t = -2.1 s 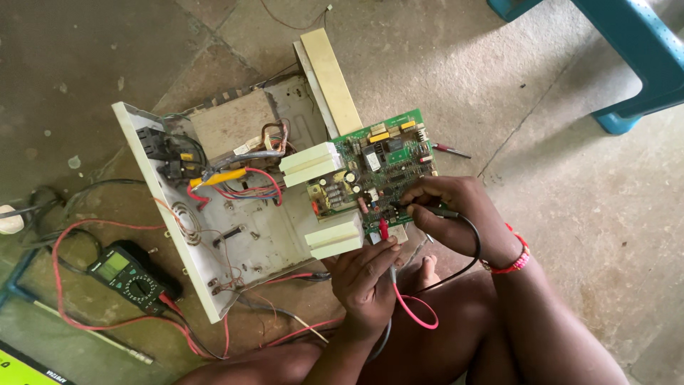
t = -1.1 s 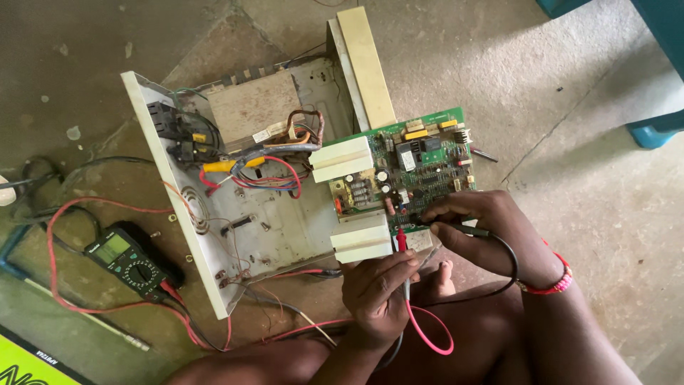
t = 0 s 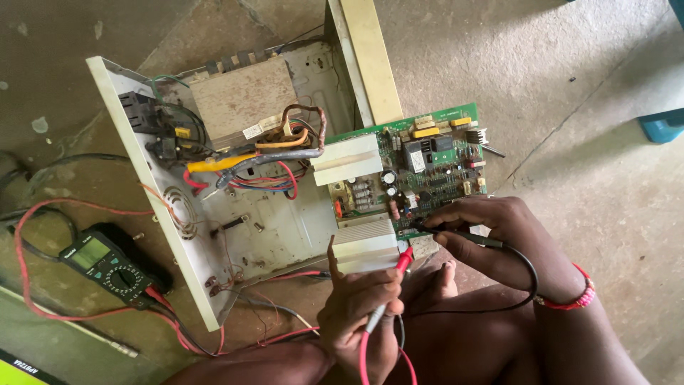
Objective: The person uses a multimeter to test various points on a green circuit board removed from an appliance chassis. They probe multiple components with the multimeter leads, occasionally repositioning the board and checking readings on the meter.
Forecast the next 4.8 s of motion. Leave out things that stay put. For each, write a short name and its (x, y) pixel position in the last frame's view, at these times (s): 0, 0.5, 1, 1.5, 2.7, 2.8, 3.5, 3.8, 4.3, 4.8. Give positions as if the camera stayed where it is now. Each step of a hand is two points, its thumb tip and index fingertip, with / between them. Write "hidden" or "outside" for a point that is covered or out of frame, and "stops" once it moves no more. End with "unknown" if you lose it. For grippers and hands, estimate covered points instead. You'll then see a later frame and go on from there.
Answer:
red multimeter probe: (392, 281) (342, 229) (361, 215) (359, 212) (359, 220) (360, 219) (347, 228) (345, 230) (348, 227) (357, 227)
black multimeter probe: (457, 233) (460, 229) (459, 235) (454, 234) (448, 241) (449, 239) (453, 224) (454, 223) (455, 216) (457, 222)
left hand: (402, 298)/(393, 293) (343, 244)/(339, 226) (365, 226)/(362, 211) (368, 223)/(365, 200) (362, 227)/(365, 206) (362, 228)/(365, 207) (353, 232)/(354, 218) (351, 234)/(354, 221) (357, 233)/(358, 224) (361, 232)/(363, 223)
right hand: (445, 237)/(430, 221) (451, 236)/(434, 218) (444, 239)/(430, 219) (437, 239)/(424, 217) (435, 244)/(424, 227) (437, 243)/(425, 226) (437, 230)/(435, 216) (439, 228)/(436, 211) (448, 220)/(442, 205) (445, 232)/(442, 217)

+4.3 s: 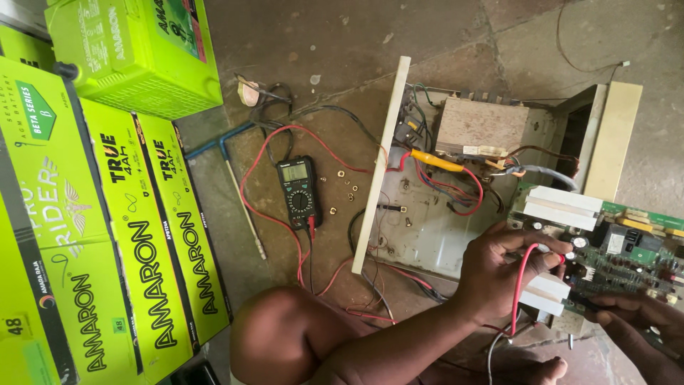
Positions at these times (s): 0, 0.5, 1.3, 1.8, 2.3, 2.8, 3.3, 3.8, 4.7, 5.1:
red multimeter probe: (550, 252) (560, 256) (561, 251) (562, 250) stops
black multimeter probe: (611, 317) (623, 320) (629, 325) (633, 325) (634, 323) (640, 330) (642, 332) (641, 329) stops
left hand: (557, 261)/(561, 255) (565, 261)/(566, 256) (567, 257)/(575, 246) (566, 254)/(573, 244) (572, 257)/(578, 246) stops
right hand: (602, 315)/(598, 299) (605, 321)/(604, 307) (609, 319)/(604, 302) (615, 320)/(606, 303) (615, 317)/(607, 302) (617, 321)/(609, 306) (621, 324)/(612, 307) (621, 323)/(614, 307) (620, 323)/(611, 306) (618, 321)/(609, 304)

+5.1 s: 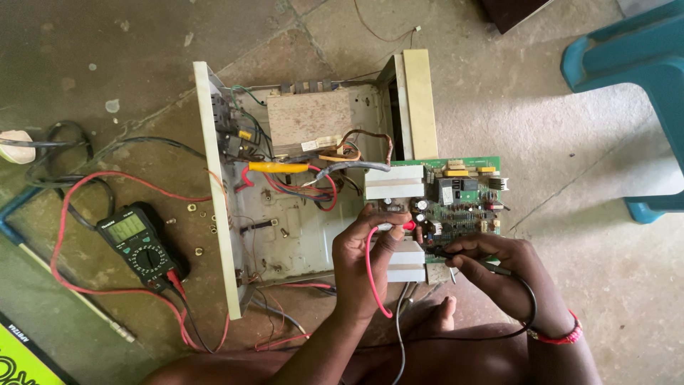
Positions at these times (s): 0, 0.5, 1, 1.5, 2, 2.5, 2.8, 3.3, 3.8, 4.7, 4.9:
red multimeter probe: (399, 226) (398, 226) (398, 227) (398, 227) (398, 228) (398, 229) (398, 230) (391, 231) stops
black multimeter probe: (472, 262) (480, 261) (477, 263) (474, 261) (479, 263) (478, 264) (474, 264) (470, 253) (469, 248) (474, 242) (476, 248)
left hand: (402, 229)/(406, 219) (402, 229)/(405, 221) (404, 229)/(406, 220) (405, 232)/(408, 223) (402, 230)/(407, 223) (404, 231)/(407, 224) (403, 232)/(406, 225) (394, 235)/(396, 226) (390, 237)/(396, 234) (386, 235)/(391, 232) (387, 232)/(392, 229)
right hand: (458, 262)/(450, 249) (465, 261)/(455, 248) (464, 263)/(455, 250) (461, 261)/(454, 249) (464, 262)/(454, 250) (462, 262)/(452, 250) (461, 264)/(451, 251) (460, 256)/(455, 244) (461, 253)/(457, 240) (468, 243)/(467, 236) (469, 248)/(466, 242)

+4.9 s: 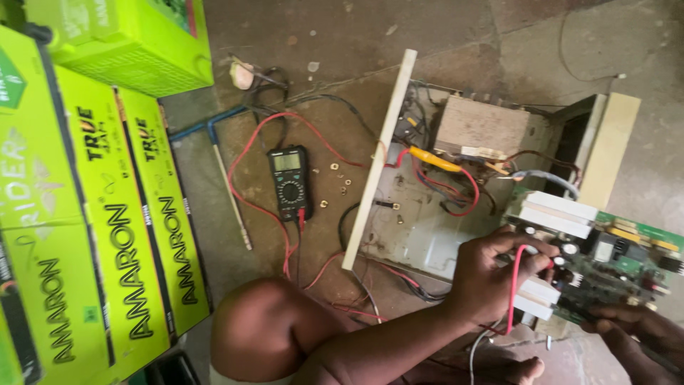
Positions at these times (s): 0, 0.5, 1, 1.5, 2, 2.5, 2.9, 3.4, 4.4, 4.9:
red multimeter probe: (543, 255) (558, 259) (555, 262) (552, 260) (555, 260) (556, 262) (557, 260) stops
black multimeter probe: (609, 326) (633, 347) (630, 344) (634, 344) (635, 342) (634, 343) (626, 341) (636, 346) (635, 345) (629, 344)
left hand: (542, 257)/(547, 256) (566, 263)/(572, 254) (556, 262)/(562, 254) (553, 262)/(556, 253) (557, 262)/(559, 254) (557, 262)/(560, 256) (560, 260)/(565, 257) (561, 259)/(566, 258) stops
right hand: (600, 321)/(597, 314) (611, 334)/(601, 320) stops

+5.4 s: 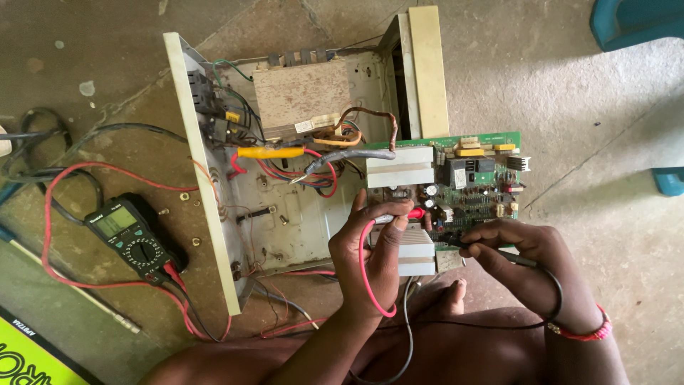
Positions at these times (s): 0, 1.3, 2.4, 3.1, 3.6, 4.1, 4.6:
red multimeter probe: (402, 216) (400, 217) (410, 218) (407, 215) (412, 222) stops
black multimeter probe: (493, 252) (493, 251) (506, 242) (516, 257) (515, 257) (516, 256) (509, 258)
right hand: (478, 252)/(468, 238) (479, 253)/(468, 239) (496, 240)/(491, 226) (503, 253)/(499, 238) (501, 252)/(497, 236) (503, 251)/(498, 237) (493, 250)/(493, 236)

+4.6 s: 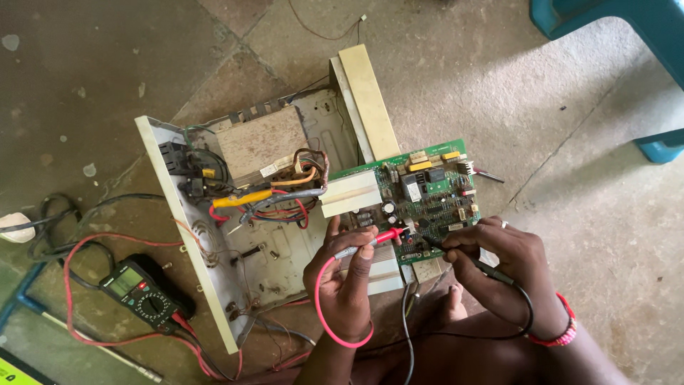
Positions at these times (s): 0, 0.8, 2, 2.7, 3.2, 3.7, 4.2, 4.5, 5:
black multimeter probe: (468, 260) (457, 237) (452, 236) (460, 239) stops
left hand: (368, 245)/(368, 239) (360, 244)/(359, 237) (363, 242)/(365, 235) (373, 242)/(378, 230) (378, 242)/(383, 229) stops
right hand: (454, 255)/(450, 242) (446, 236)/(445, 219) (440, 241)/(440, 218) (450, 243)/(446, 223) (443, 245)/(440, 224) stops

